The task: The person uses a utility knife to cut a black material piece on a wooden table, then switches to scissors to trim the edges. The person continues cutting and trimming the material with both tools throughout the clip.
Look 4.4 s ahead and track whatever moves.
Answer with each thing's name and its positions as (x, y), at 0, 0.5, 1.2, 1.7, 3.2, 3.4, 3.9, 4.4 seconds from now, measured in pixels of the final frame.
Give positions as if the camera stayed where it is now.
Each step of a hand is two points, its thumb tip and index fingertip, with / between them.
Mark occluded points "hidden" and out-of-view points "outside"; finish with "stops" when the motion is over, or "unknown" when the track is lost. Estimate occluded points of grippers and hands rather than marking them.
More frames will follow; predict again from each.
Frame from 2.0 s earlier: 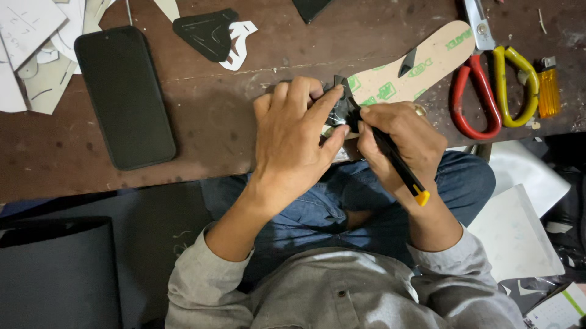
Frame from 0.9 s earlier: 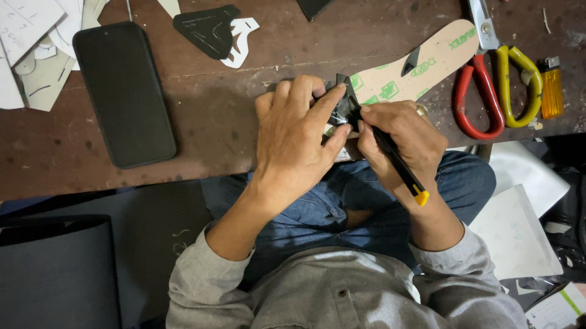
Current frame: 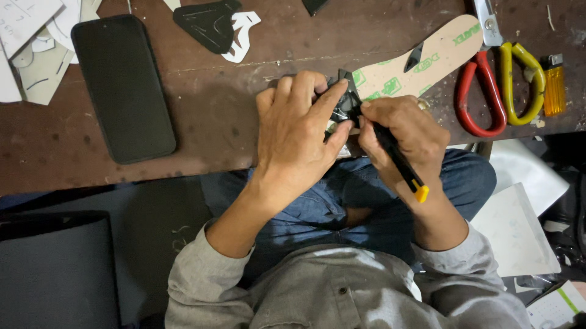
black and yellow utility knife: (392, 151) (392, 157) (395, 168) (394, 169) (391, 151) (391, 151) (395, 161) (394, 169)
left hand: (349, 127)/(344, 84) (349, 127)/(344, 84) (351, 124)/(345, 85) (344, 116)/(361, 70) (342, 118)/(349, 79) (342, 118)/(348, 84) stops
right hand: (362, 120)/(363, 114) (366, 119)/(365, 123) (371, 137)/(371, 137) (370, 138)/(370, 138) (362, 122)/(363, 116) (362, 119)/(361, 115) (368, 127)/(367, 125) (370, 134)/(369, 136)

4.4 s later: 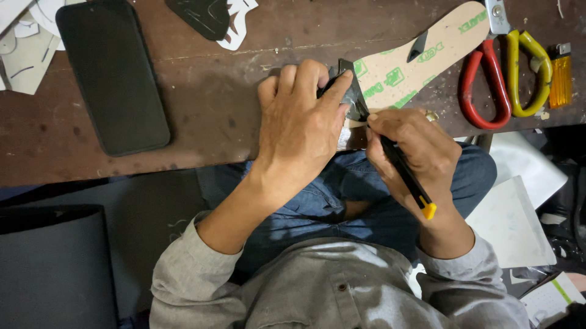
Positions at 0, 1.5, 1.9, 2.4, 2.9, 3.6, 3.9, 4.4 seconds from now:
black and yellow utility knife: (396, 163) (394, 142) (393, 143) (397, 152) (398, 161) (400, 167) (397, 167) (402, 164)
left hand: (343, 109)/(348, 74) (344, 109)/(348, 73) (343, 109)/(348, 73) (344, 108)/(348, 75) (341, 107)/(345, 76) (343, 108)/(346, 74) (341, 100)/(357, 69) (344, 100)/(351, 59)
right hand: (371, 126)/(371, 128) (366, 110)/(365, 105) (363, 111)/(365, 107) (368, 116)/(366, 115) (372, 124)/(369, 126) (373, 134)/(373, 134) (375, 136)/(373, 135) (379, 129)/(378, 125)

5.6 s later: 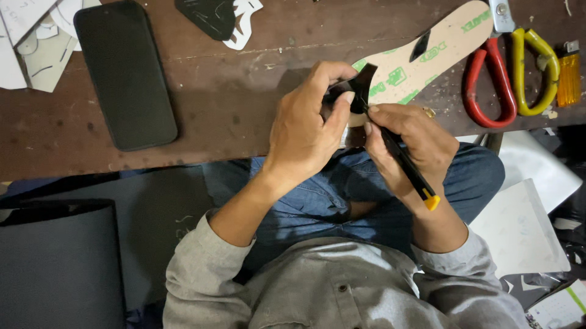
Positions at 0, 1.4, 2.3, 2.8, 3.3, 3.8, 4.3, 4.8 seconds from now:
black and yellow utility knife: (399, 155) (395, 157) (391, 158) (390, 151) (386, 157) (389, 150) stops
beige insole with green print: (418, 59) (411, 52) (407, 49) stops
left hand: (347, 98)/(352, 76) (350, 109)/(348, 73) (341, 109)/(342, 79) (341, 107)/(339, 78) (339, 107)/(339, 84) stops
right hand: (370, 124)/(371, 117) (370, 120)/(371, 116) (368, 122)/(368, 120) (363, 120)/(365, 112) (366, 120)/(366, 118) (360, 115)/(363, 110) (364, 121)/(366, 117) (359, 113)/(362, 111)

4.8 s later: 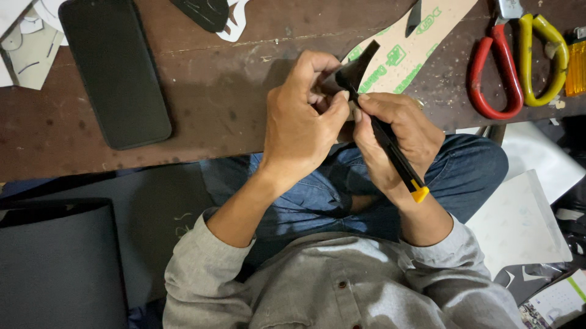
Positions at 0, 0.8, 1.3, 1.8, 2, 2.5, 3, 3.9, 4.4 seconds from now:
black and yellow utility knife: (388, 145) (390, 147) (399, 155) (395, 157) (407, 153) (410, 141) (399, 142) (409, 139) (410, 138)
glossy black material piece: (350, 73) (349, 72) (345, 73) (342, 70) (344, 72) (340, 75) (338, 74) (343, 77) (346, 79)
left hand: (340, 96)/(337, 76) (339, 96)/(339, 74) (337, 72)/(337, 70) (336, 72)/(335, 64) (334, 74)/(337, 66) (331, 78)/(333, 69) (332, 73)/(329, 69) (342, 85)/(340, 87) (338, 84)/(335, 84)
right hand: (360, 107)/(362, 105) (364, 110)/(363, 106) (371, 121)/(367, 114) (373, 134)/(371, 118) (387, 130)/(389, 111) (394, 116)/(385, 100) (376, 117)/(380, 99) (378, 105)/(373, 95) (378, 106)/(375, 94)

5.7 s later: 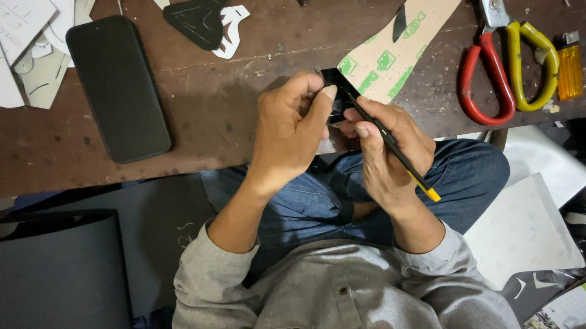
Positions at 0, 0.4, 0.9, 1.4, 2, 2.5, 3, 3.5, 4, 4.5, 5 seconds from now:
black and yellow utility knife: (392, 145) (397, 140) (394, 140) (393, 139) (406, 111) (388, 86) stops
glossy black material piece: (339, 91) (337, 92) (339, 92) (340, 92) (337, 94) (337, 92) (330, 82) (329, 76) (392, 135) (394, 137) (400, 135)
scissors with red and yellow handles: (499, 37) (499, 37) (499, 37) (499, 37) (499, 37) (499, 37) (502, 36) (552, 129) (420, 226) (410, 222) (408, 222)
left hand: (332, 91)/(334, 106) (330, 91)/(333, 105) (332, 91)/(331, 103) (334, 93)/(331, 105) (325, 89)/(324, 104) (327, 86)/(329, 79) (321, 92)/(322, 52) (321, 84)/(322, 62) (381, 138)/(387, 104) (380, 133)/(394, 103) (381, 130)/(399, 105)
right hand: (364, 119)/(362, 102) (369, 118)/(360, 103) (366, 117)/(359, 101) (365, 117)/(359, 98) (382, 90)/(389, 68) (455, 66)/(449, 49) (503, 79)/(528, 37) (505, 165)/(519, 114) (431, 240)/(383, 212) (429, 239)/(376, 215) (429, 229)/(375, 219)

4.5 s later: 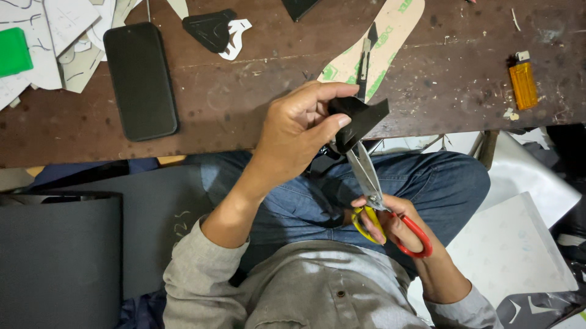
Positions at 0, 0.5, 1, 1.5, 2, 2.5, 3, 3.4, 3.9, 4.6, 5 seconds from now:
glossy black material piece: (357, 120) (360, 117) (362, 117) (362, 122) (372, 110) (367, 105) (365, 107) (369, 105) (369, 104) (362, 103) (367, 103)
scissors with red and yellow handles: (377, 203) (374, 201) (367, 199) (364, 201) (369, 193) (362, 194) stops
left hand: (346, 117)/(356, 91) (346, 113)/(359, 92) (348, 115)/(359, 88) (349, 117)/(359, 99) (344, 125)/(348, 109) (339, 126)/(341, 108) (339, 126)/(342, 109) (343, 126)/(344, 112) (346, 126)/(344, 112) (345, 125)/(341, 118) (347, 117)/(342, 108)
right hand: (396, 221)/(353, 203) (394, 211)/(350, 205) (385, 211)/(345, 201) (378, 215)/(342, 205) (378, 208)/(345, 193) (372, 207)/(341, 194) (363, 208)/(343, 195) (357, 205)/(338, 195) stops

